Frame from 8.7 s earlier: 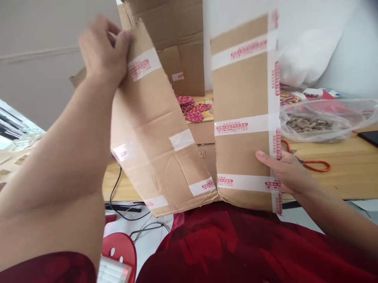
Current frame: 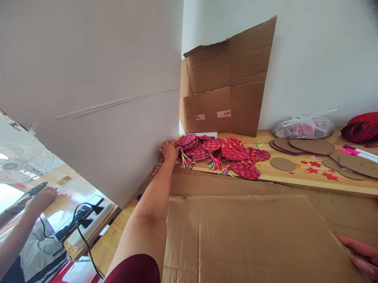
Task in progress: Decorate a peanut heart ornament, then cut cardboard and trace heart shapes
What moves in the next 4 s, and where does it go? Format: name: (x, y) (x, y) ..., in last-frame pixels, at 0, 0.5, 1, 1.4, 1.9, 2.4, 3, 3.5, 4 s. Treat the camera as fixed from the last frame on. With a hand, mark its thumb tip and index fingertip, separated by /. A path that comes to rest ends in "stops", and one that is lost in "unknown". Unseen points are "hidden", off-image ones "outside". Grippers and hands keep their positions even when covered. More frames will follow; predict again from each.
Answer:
taped brown cardboard sheet: hidden hidden hidden (247, 253) (250, 252) (247, 247) (254, 258) (222, 250) (227, 236)
red padded ornament with stars: (245, 170) (245, 170) (245, 170) (247, 171) (252, 164) (255, 155) stops
left hand: (179, 146)/(174, 143) (187, 145)/(183, 141) (195, 148)/(195, 142) (249, 179)/(253, 164) (258, 171)/(260, 156) (265, 158)/(262, 153) (285, 199)/(296, 202) unknown

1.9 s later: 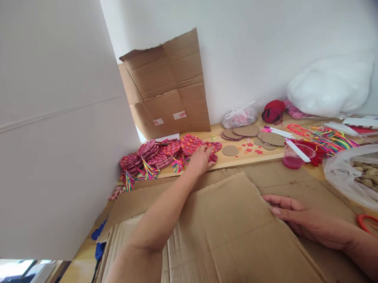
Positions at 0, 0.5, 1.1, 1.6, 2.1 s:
taped brown cardboard sheet: (213, 238) (209, 235) (214, 243) (190, 250) (192, 234)
red padded ornament with stars: (209, 156) (210, 148) (208, 151) stops
left hand: (213, 161)/(213, 148) (217, 149)/(214, 145) (221, 185)/(230, 183) unknown

